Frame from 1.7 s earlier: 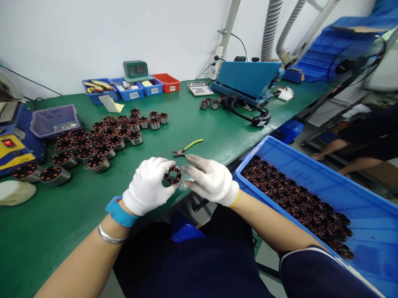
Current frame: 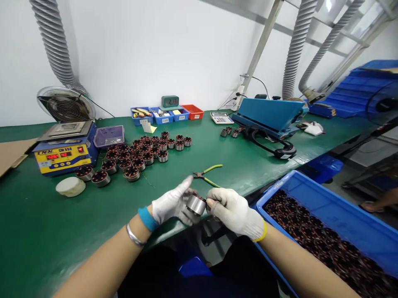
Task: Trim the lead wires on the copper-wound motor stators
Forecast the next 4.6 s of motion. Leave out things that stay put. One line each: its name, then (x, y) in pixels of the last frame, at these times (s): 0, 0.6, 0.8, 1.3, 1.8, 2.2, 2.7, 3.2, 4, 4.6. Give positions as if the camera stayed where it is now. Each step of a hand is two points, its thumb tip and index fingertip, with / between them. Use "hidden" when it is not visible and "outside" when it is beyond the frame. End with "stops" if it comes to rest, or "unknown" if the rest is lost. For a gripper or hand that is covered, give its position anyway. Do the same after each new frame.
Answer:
copper-wound motor stator: (197, 204) (190, 198) (188, 194) (190, 197) (187, 195) (185, 193) (187, 197) (187, 198) stops
left hand: (199, 184)/(200, 194) (197, 198)/(200, 195) (189, 197)/(186, 192) (193, 202)/(190, 200) (198, 194)/(179, 172) (196, 196)/(184, 171) (194, 199)/(188, 180) (183, 179)/(180, 177) (196, 205)/(188, 195) (194, 207)/(187, 193)
right hand: (207, 203)/(212, 211) (196, 196)/(200, 201) (194, 195)/(197, 196) (210, 220)/(214, 225) (198, 189)/(194, 181) (197, 179)/(195, 164) (203, 190)/(193, 175) (202, 190)/(198, 184) (195, 184)/(195, 186) (198, 209)/(193, 202)

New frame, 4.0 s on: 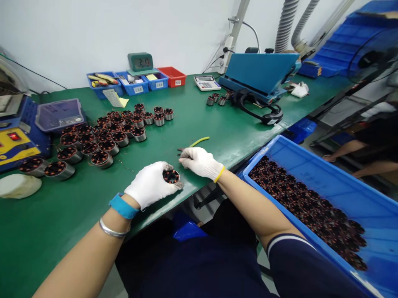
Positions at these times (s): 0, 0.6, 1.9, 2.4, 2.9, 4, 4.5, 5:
copper-wound motor stator: (171, 177) (169, 177) (176, 189) (175, 184) (168, 189) (176, 174) (178, 179) (174, 175)
right hand: (179, 162)/(180, 163) (184, 186)/(179, 180) (188, 183)/(188, 183) (180, 171)/(172, 170) (186, 190)/(182, 185) (199, 168)/(204, 150) (187, 155)/(184, 146) (180, 158)/(176, 150)

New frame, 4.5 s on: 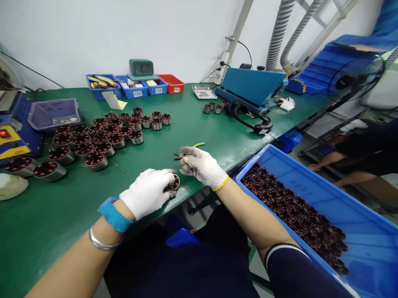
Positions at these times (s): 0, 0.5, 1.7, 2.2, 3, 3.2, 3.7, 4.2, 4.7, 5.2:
copper-wound motor stator: (173, 183) (170, 179) (168, 179) (173, 183) (176, 185) (176, 175) (177, 189) (175, 179) (168, 178) (170, 179)
left hand: (171, 188)/(173, 185) (175, 181)/(169, 179) (172, 184)/(168, 180) (179, 174)/(175, 182) (178, 166)/(183, 193) (180, 179)/(176, 174) (183, 190)/(176, 192) (178, 181)/(176, 179) (174, 180)/(167, 178) (178, 182)/(172, 167)
right hand: (183, 160)/(181, 150) (177, 162)/(173, 154) (182, 177)/(178, 175) (185, 177)/(186, 181) (189, 176)/(192, 181) (191, 181)/(194, 186) (191, 178)/(193, 181) (191, 164)/(194, 163) (195, 173)/(190, 172) (182, 177)/(177, 169)

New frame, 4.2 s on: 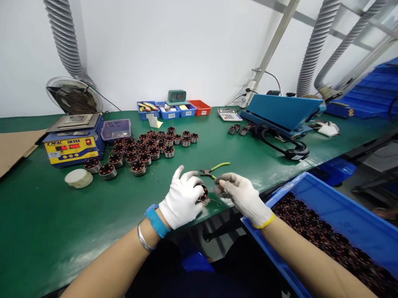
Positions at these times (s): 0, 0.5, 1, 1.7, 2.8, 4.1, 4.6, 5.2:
copper-wound motor stator: (201, 195) (194, 192) (197, 194) (192, 189) (187, 189) (187, 190) (189, 196) (188, 198)
green-handled cutting pliers: (213, 171) (213, 171) (213, 171) (213, 171) (213, 171) (213, 171) (213, 171) (202, 175)
left hand: (204, 197)/(202, 195) (200, 195)/(193, 192) (203, 198)/(200, 182) (200, 190)/(189, 180) (199, 188)/(182, 188) (202, 188)/(184, 189) (198, 185)/(185, 172) (195, 181)/(186, 168)
right hand: (219, 182)/(220, 181) (220, 191)/(215, 190) (209, 193)/(203, 185) (212, 194)/(209, 189) (200, 173)/(200, 177) (208, 167)/(207, 170) (189, 212)/(194, 191) (203, 198)/(212, 169)

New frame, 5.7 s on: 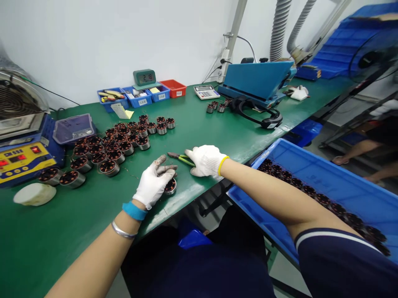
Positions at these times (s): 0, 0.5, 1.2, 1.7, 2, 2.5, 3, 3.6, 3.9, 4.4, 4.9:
copper-wound motor stator: (170, 186) (170, 185) (171, 187) (169, 186) (170, 186) (170, 186) (170, 186) (170, 186) (170, 187) (169, 186) (161, 185)
green-handled cutting pliers: (183, 158) (184, 151) (199, 162) (194, 168) (189, 165) (188, 162) (187, 161) (193, 156) (197, 155) (200, 156) (201, 156)
left hand: (175, 169)/(165, 157) (173, 170)/(164, 156) (173, 170)/(166, 156) (171, 169)/(168, 157) (172, 169)/(169, 156) (173, 169)/(170, 155) (171, 170)/(170, 156) (162, 171)/(161, 151) (159, 189)/(175, 175) (172, 189)/(168, 180) (174, 186)/(156, 176)
right hand: (190, 172)/(189, 155) (189, 162)/(186, 143) (210, 172)/(195, 155) (207, 175)/(191, 160) (204, 173)/(188, 160) (201, 167)/(185, 159) (196, 166)/(187, 163) (201, 162)/(194, 154) (199, 161)/(201, 149) (174, 188)/(170, 179) (208, 157)/(207, 149)

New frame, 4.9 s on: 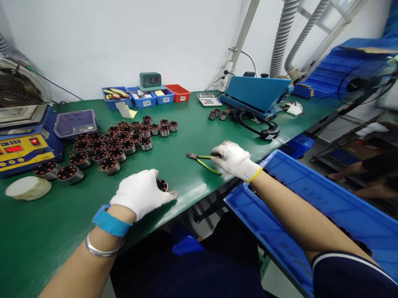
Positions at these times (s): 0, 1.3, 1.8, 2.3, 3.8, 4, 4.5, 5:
copper-wound motor stator: (162, 187) (159, 195) (159, 194) (159, 194) (201, 154) (219, 132) (229, 117) (229, 117)
green-handled cutting pliers: (202, 160) (202, 159) (188, 182) (188, 182) (185, 172) (185, 172) (198, 164) (209, 161)
copper-wound motor stator: (109, 166) (109, 166) (109, 166) (109, 166) (106, 168) (105, 169) (106, 167) (166, 178)
copper-wound motor stator: (117, 155) (117, 155) (117, 155) (117, 155) (117, 155) (117, 155) (118, 156) (136, 168)
left hand: (175, 188)/(157, 178) (174, 181)/(168, 163) (173, 177)/(167, 162) (173, 177)/(167, 162) (132, 155)/(106, 152) (132, 159)/(111, 160) (125, 158)/(113, 160) (169, 182)/(166, 173)
right hand: (209, 162)/(209, 154) (200, 169)/(195, 158) (192, 196)/(187, 189) (193, 196)/(185, 188) (196, 158)/(199, 155) (204, 151)/(211, 135) (199, 177)/(196, 166) (170, 197)/(171, 171)

